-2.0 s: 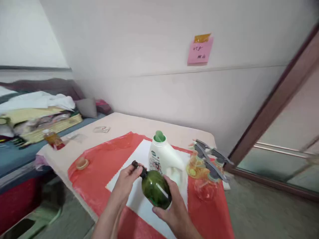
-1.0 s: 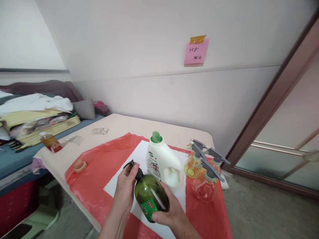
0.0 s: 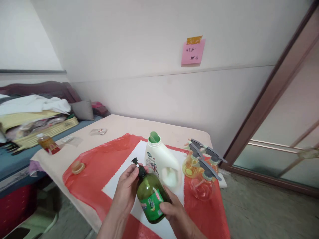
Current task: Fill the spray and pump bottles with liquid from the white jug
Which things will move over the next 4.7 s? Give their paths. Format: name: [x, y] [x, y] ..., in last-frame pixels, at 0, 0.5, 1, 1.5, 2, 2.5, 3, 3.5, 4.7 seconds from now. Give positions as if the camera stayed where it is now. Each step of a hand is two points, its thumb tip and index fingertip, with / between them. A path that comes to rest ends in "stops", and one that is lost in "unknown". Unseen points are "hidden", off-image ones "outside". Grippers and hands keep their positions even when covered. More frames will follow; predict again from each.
green pump bottle: [152, 197] [150, 196] [151, 197] [156, 204] [152, 199] [155, 205] [151, 201] [155, 208] [171, 218]
black pump head with tube: [139, 167] [137, 166] [137, 166] [139, 168] [138, 166] [140, 167] [135, 168] [135, 169] [177, 194]
left hand: [139, 167]/[140, 166] [134, 164]/[137, 165] [135, 165]/[138, 165] [139, 169]/[141, 166] [141, 167]/[143, 168] [141, 169]/[146, 168] [145, 170]/[146, 173] [145, 177]/[147, 179] [178, 223]/[184, 197]
right hand: [162, 204]/[152, 183] [155, 210]/[151, 181] [158, 208]/[150, 181] [171, 193]/[148, 210] [152, 214]/[152, 184] [170, 195]/[146, 197] [152, 220]/[153, 181] [170, 195]/[149, 194] [172, 200]/[167, 190]

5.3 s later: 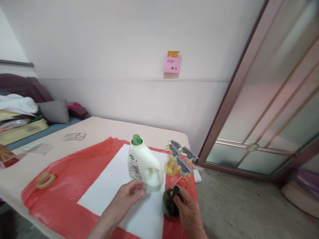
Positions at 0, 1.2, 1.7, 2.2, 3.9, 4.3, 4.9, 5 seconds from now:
left hand: [146, 191]/[146, 184] [146, 190]/[147, 184] [145, 192]/[146, 186] [145, 187]/[146, 190] [138, 185]/[139, 192] stops
right hand: [172, 191]/[171, 189] [151, 222]/[147, 226] [142, 217]/[142, 220] [132, 229]/[133, 213] unknown

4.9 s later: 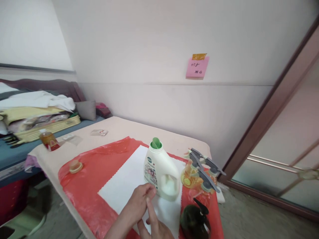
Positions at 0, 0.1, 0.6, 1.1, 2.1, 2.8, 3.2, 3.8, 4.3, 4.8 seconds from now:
white jug with green spout: [160, 171] [160, 171] [160, 171] [160, 171] [160, 171] [160, 171] [160, 171] [160, 171] [152, 178] [150, 174]
left hand: [156, 189]/[154, 197] [156, 189]/[154, 197] [157, 188]/[154, 197] [154, 181]/[154, 174] [148, 186]/[134, 163] [151, 189]/[137, 164] [149, 195]/[137, 165] [144, 180]/[128, 163] [128, 166]/[125, 160] [131, 168]/[122, 159]
right hand: [143, 221]/[142, 202] [143, 221]/[144, 201] [141, 222]/[143, 202] [160, 216]/[165, 193] [172, 199]/[184, 177] [174, 200]/[186, 174] [176, 200]/[187, 172] [168, 191]/[179, 171] [162, 184]/[164, 182] [165, 202]/[172, 181]

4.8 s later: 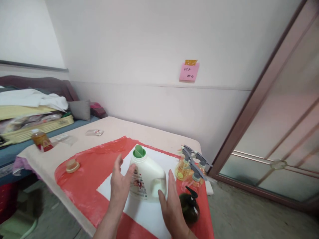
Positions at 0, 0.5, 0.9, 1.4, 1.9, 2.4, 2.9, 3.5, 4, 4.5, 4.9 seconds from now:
green pump bottle: [189, 208] [192, 211] [203, 220] [172, 195] [165, 195] [164, 194] [164, 196] [164, 195] [163, 197] [167, 194] [165, 194]
black pump head with tube: [193, 195] [192, 196] [188, 191] [146, 169] [138, 172] [136, 173] [137, 175] [135, 174] [136, 175] [131, 175] [130, 175]
left hand: [131, 163]/[122, 156] [193, 209]/[191, 200] [198, 201]/[195, 199] [157, 170]/[159, 170] [154, 170]/[156, 172] [154, 170]/[154, 172] [154, 174]/[154, 176] [153, 174]/[152, 175] [152, 175]/[152, 177] [146, 171]/[147, 176] [144, 168]/[145, 176]
right hand: [161, 192]/[167, 174] [213, 178]/[215, 168] [211, 177]/[204, 172] [183, 183]/[163, 186] [175, 187]/[162, 187] [176, 190]/[160, 185] [177, 193]/[160, 188] [180, 192]/[161, 184] [178, 186]/[156, 192] [178, 223]/[173, 178] [178, 221]/[173, 178]

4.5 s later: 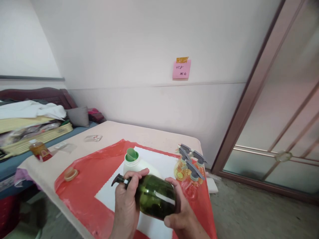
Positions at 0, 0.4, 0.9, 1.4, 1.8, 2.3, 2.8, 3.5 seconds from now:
green pump bottle: [158, 197] [156, 197] [157, 201] [164, 192] [165, 171] [151, 152] [142, 145] [134, 142]
black pump head with tube: [121, 180] [120, 180] [121, 179] [98, 180] [100, 171] [97, 171] [98, 171] [94, 172]
left hand: [136, 175]/[139, 180] [134, 172]/[137, 180] [138, 173]/[140, 181] [99, 169]/[105, 174] [97, 164]/[104, 168] [95, 164]/[101, 167] [96, 164]/[102, 168] [91, 165]/[98, 168]
right hand: [168, 228]/[167, 179] [168, 226]/[167, 180] [173, 218]/[164, 184] [181, 207]/[171, 178] [177, 172]/[174, 156] [156, 151]/[158, 137] [142, 145]/[147, 129] [132, 140]/[136, 125]

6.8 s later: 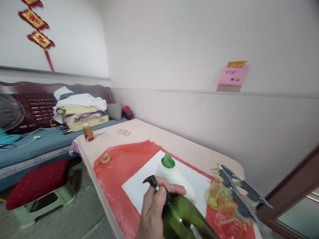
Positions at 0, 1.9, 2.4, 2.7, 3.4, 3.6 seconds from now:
green pump bottle: [185, 220] [149, 150] stops
black pump head with tube: [156, 184] [148, 142] stops
pink spray bottle: [234, 226] [234, 226] [242, 228] outside [198, 232] [198, 231]
left hand: [159, 181]/[163, 187] outside/[239, 230] [263, 225]/[247, 212] unknown

